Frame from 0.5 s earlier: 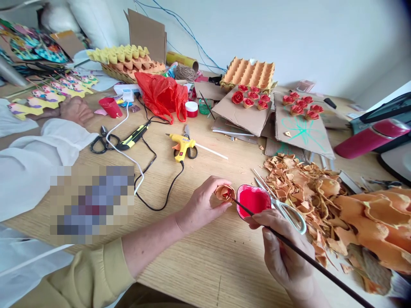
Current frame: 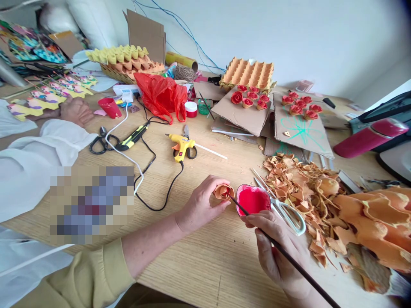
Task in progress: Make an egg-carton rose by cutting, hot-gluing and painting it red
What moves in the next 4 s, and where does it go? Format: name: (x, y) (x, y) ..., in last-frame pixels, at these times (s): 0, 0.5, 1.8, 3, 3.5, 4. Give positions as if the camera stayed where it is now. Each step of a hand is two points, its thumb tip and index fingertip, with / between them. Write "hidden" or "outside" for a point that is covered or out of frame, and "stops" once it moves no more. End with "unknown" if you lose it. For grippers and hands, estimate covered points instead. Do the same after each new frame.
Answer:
long dark paintbrush: (285, 253) (285, 255) (305, 235) (330, 232) (331, 228) (329, 256)
left hand: (227, 199)/(230, 187) (227, 199)/(231, 188) (226, 196)/(223, 183) (223, 196)/(225, 178) (223, 197)/(226, 179) (224, 200)/(231, 186)
right hand: (256, 233)/(247, 220) (255, 236)/(247, 223) (283, 230)/(276, 214) (279, 222)/(271, 223) (273, 222)/(266, 224) (283, 234)/(273, 225)

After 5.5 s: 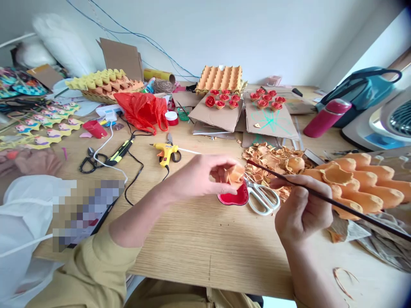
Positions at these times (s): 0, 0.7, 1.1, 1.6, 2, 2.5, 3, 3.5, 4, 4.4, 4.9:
orange egg-carton rose: (234, 176) (226, 181) (219, 179) (218, 181) stops
long dark paintbrush: (328, 199) (340, 205) (312, 208) (305, 212) (303, 219) (302, 213) (301, 211) (299, 218) (296, 221) (288, 227) (290, 226)
left hand: (235, 192)/(242, 175) (229, 194)/(232, 177) (225, 190)/(225, 173) (223, 189)/(224, 173) (222, 192)/(226, 175) (218, 187)/(222, 175) (214, 186)/(224, 183) (216, 188)/(224, 180) (215, 188)/(221, 178) (213, 185)/(218, 175) (214, 186)/(222, 177)
right hand: (298, 187)/(289, 179) (305, 191)/(296, 182) (277, 199)/(266, 191) (265, 199)/(255, 194) (255, 203)/(247, 197) (265, 199)/(255, 195) (262, 200)/(250, 194) (257, 203)/(246, 200) (253, 205)/(244, 200) (248, 207)/(239, 200) (248, 206)/(239, 199)

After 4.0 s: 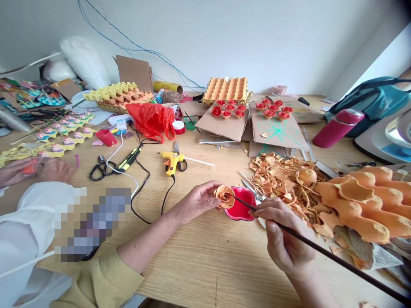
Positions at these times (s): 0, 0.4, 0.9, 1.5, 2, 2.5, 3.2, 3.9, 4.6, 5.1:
orange egg-carton rose: (225, 197) (223, 194) (224, 196) (223, 192) (219, 188) (220, 190) (220, 196) stops
long dark paintbrush: (317, 247) (308, 254) (310, 253) (315, 238) (306, 205) (279, 197) (306, 233) (304, 245) (304, 243) (305, 240)
left hand: (224, 202)/(229, 191) (221, 199)/(226, 187) (223, 200)/(230, 190) (223, 199)/(225, 186) (220, 197)/(222, 180) (220, 199)/(221, 182) (216, 195)/(224, 193) (219, 201)/(227, 189) (223, 205)/(225, 188) (221, 205)/(225, 189)
right hand: (265, 224)/(256, 218) (260, 226)/(250, 219) (259, 224)/(250, 217) (270, 218)/(264, 211) (259, 207)/(256, 211) (249, 208)/(252, 215) (270, 219)/(261, 212) (257, 227)/(248, 221) (255, 221)/(250, 215) (256, 221)/(251, 215)

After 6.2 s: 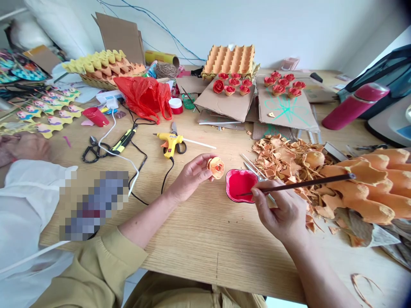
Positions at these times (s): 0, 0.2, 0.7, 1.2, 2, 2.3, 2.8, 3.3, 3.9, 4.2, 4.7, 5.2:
orange egg-carton rose: (216, 168) (215, 166) (219, 173) (222, 180) (221, 179) (221, 180) (217, 176) (215, 168) (209, 160) (214, 165) (224, 181) (227, 188)
long dark paintbrush: (297, 186) (289, 185) (323, 191) (312, 229) (313, 226) (312, 225) (317, 212) (303, 184) (324, 187) (324, 188) (320, 224) (333, 207)
left hand: (215, 172)/(217, 160) (215, 170)/(217, 158) (216, 177)/(221, 164) (221, 185)/(226, 171) (220, 186)/(227, 171) (220, 185)/(227, 172) (213, 173)/(224, 168) (214, 174)/(221, 160) (208, 164)/(213, 156) (215, 174)/(218, 158) (225, 194)/(231, 173) (228, 200)/(236, 180)
right hand: (253, 190)/(254, 196) (250, 192)/(253, 199) (267, 190)/(264, 195) (264, 210)/(254, 204) (264, 208)/(256, 201) (262, 207)/(254, 200) (277, 201)/(270, 195) (257, 191)/(256, 197) (263, 189)/(262, 196) (265, 189)/(262, 192) (268, 204)/(262, 197) (258, 194)/(254, 193)

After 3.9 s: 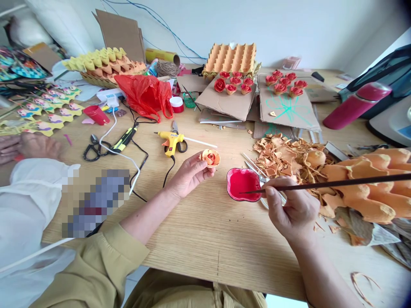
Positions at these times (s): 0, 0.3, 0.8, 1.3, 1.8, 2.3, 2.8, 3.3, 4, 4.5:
orange egg-carton rose: (211, 158) (215, 164) (225, 179) (228, 186) (228, 187) (219, 177) (210, 175) (205, 171) (202, 167) (203, 166)
long dark paintbrush: (325, 185) (325, 186) (322, 221) (335, 204) (349, 170) (338, 162) (313, 169) (308, 173) (334, 179) (321, 188)
left hand: (209, 162)/(214, 154) (216, 172)/(219, 157) (227, 193)/(232, 172) (229, 198)/(237, 179) (228, 199)/(234, 180) (220, 190)/(224, 169) (209, 182)/(214, 168) (198, 171)/(211, 174) (199, 168)/(205, 165) (199, 169)/(206, 164)
right hand: (265, 188)/(263, 195) (266, 187)/(264, 190) (269, 202)/(263, 195) (260, 192)/(256, 191) (265, 179)/(259, 185) (284, 169)/(277, 178) (277, 173)/(267, 178) (285, 173)/(274, 176) (324, 173)/(311, 170) (272, 189)/(264, 192)

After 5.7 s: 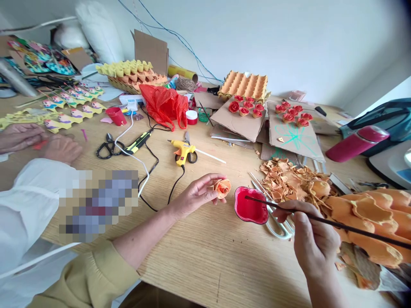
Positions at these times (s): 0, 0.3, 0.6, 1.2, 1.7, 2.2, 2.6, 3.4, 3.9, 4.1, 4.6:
orange egg-carton rose: (222, 188) (226, 195) (227, 197) (227, 198) (227, 197) (223, 190) (217, 191) (219, 191) (225, 194) (226, 196) (228, 200)
long dark paintbrush: (328, 222) (321, 239) (320, 243) (309, 257) (303, 253) (330, 223) (327, 216) (347, 211) (331, 216) (334, 231) (256, 232)
left hand: (221, 193)/(227, 179) (226, 204)/(232, 187) (227, 207)/(234, 190) (227, 209)/(234, 191) (226, 207)/(232, 190) (223, 198)/(227, 182) (212, 194)/(225, 187) (216, 192)/(222, 192) (225, 206)/(229, 186) (226, 211)/(230, 189) (233, 215)/(234, 194)
right hand: (294, 214)/(280, 209) (283, 225)/(270, 217) (268, 222)/(259, 217) (261, 229)/(251, 223) (264, 230)/(252, 224) (293, 213)/(280, 209) (291, 209)/(280, 206) (344, 205)/(328, 204) (307, 208)/(301, 202) (299, 212)/(298, 209) (239, 212)/(239, 208)

